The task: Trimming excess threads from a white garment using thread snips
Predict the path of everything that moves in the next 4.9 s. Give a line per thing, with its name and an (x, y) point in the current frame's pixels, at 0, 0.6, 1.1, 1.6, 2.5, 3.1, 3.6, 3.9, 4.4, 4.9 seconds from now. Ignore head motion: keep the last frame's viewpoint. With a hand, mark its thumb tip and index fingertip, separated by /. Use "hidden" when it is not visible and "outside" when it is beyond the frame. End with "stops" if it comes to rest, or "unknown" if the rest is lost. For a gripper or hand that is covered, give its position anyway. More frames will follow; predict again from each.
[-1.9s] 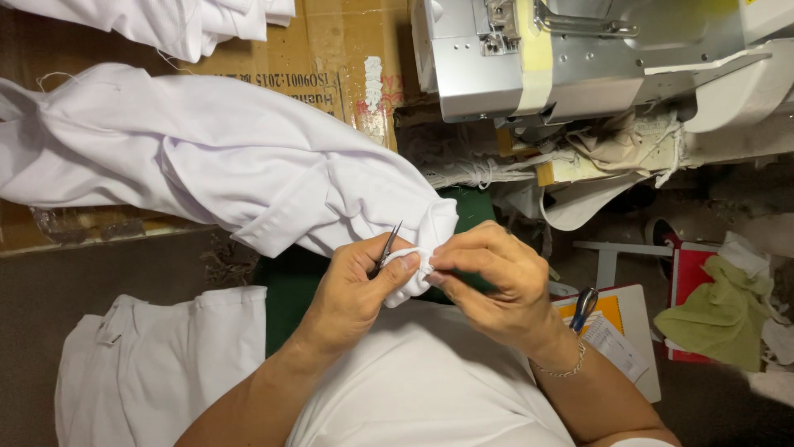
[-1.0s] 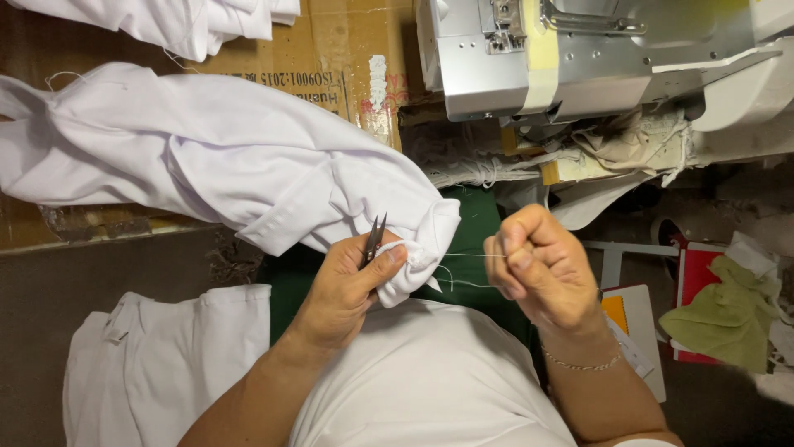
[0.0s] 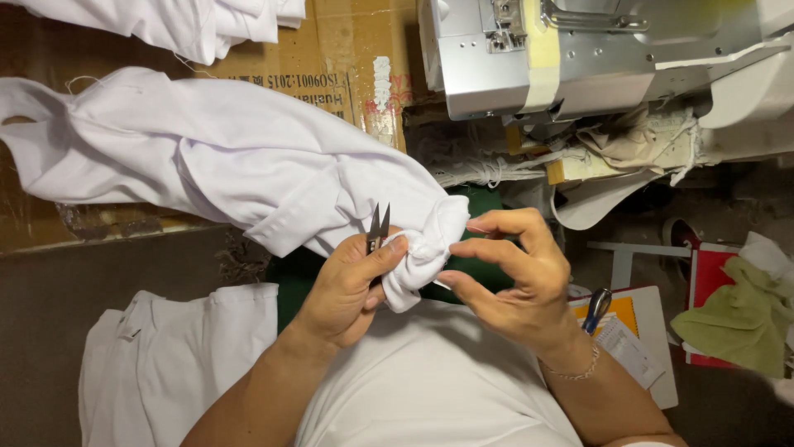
thread snips: (376, 236) (374, 234) (421, 337) (393, 304) (405, 280) (415, 281) (398, 269) (418, 284) (381, 256) (390, 241)
left hand: (405, 241)/(408, 262) (402, 238)/(406, 259) (446, 320)/(450, 286) (409, 285)/(426, 276) (394, 276)/(419, 265) (433, 277)/(435, 259) (425, 264)/(425, 252) (436, 277)/(437, 258) (402, 254)/(391, 226) (407, 235)/(400, 240)
right hand: (441, 273)/(458, 246) (470, 263)/(467, 266) (473, 247)/(446, 235) (460, 272)/(459, 225) (456, 284)/(461, 229) (457, 280)/(456, 225) (456, 281)/(457, 223) (455, 283)/(460, 228) (455, 281)/(464, 226) (464, 273)/(474, 218)

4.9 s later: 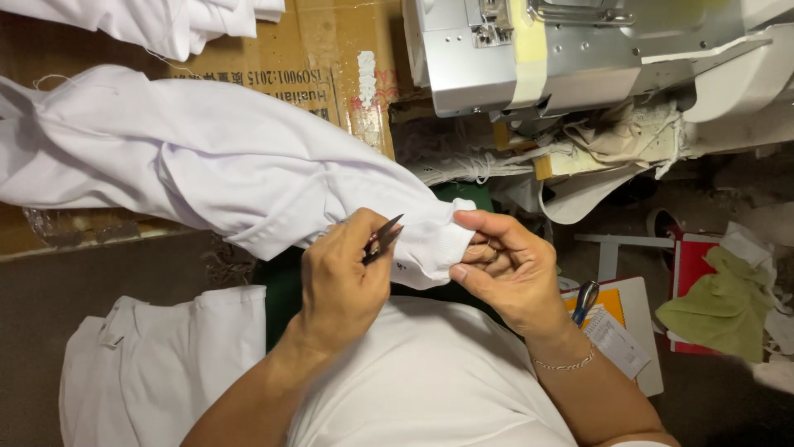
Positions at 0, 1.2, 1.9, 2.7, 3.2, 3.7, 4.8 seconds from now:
thread snips: (378, 242) (406, 285) (407, 291) (406, 287) (403, 287) (406, 295) (392, 282)
left hand: (396, 235)/(389, 241) (429, 285)/(422, 260) (441, 297)/(423, 273) (428, 293)/(421, 266) (425, 291)/(422, 264) (431, 306)/(422, 284) (421, 288)/(407, 263)
right hand: (454, 272)/(463, 216) (449, 277)/(454, 218) (444, 280)/(445, 221) (445, 278)/(448, 220) (445, 279)/(448, 219) stops

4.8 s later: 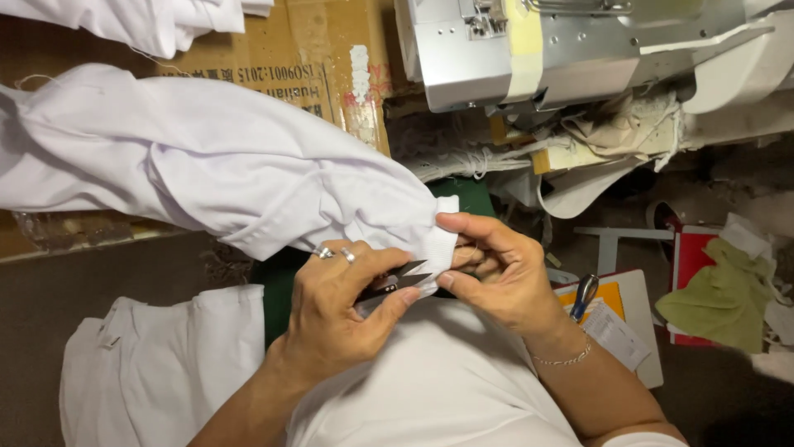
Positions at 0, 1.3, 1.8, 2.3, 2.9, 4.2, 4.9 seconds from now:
thread snips: (390, 282) (361, 265) (394, 271) (382, 254) (354, 241) (376, 263) (405, 287)
left hand: (420, 288)/(405, 262) (409, 279)/(386, 225) (431, 281)/(418, 285) (416, 256)/(401, 270) (387, 222)/(376, 257) (405, 255)/(409, 250) (429, 290)/(420, 255)
right hand: (439, 280)/(442, 219) (441, 272)/(446, 209) (438, 270)/(443, 208) (423, 282)/(436, 222) (435, 288)/(436, 218) (448, 261)/(437, 265) (457, 255)/(443, 262)

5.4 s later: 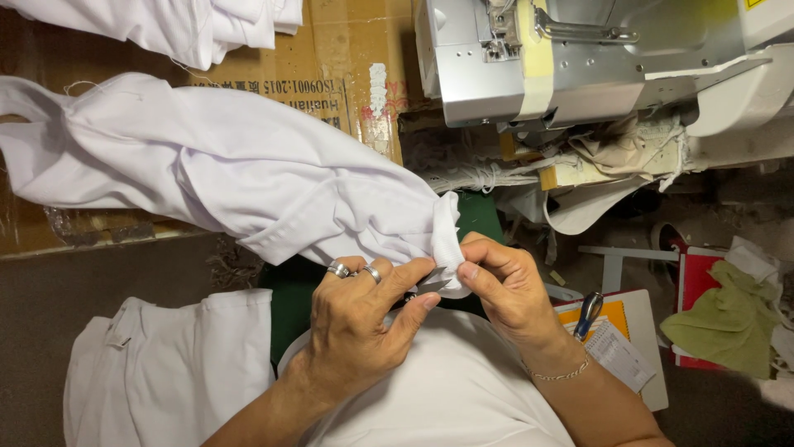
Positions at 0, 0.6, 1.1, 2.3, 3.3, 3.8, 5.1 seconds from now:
thread snips: (414, 289) (416, 287) (416, 285) (399, 271) (413, 275) (399, 258) (408, 286)
left hand: (436, 291)/(427, 262) (433, 295)/(430, 267) (433, 291)/(428, 270) (414, 272)/(412, 249) (445, 280)/(424, 261) (421, 256)/(417, 265) (434, 288)/(428, 259)
right hand: (463, 267)/(450, 271) (458, 269)/(446, 275) (452, 271)/(443, 275) (458, 268)/(443, 267) (446, 276)/(443, 252) (450, 266)/(442, 242) (452, 269)/(452, 247)

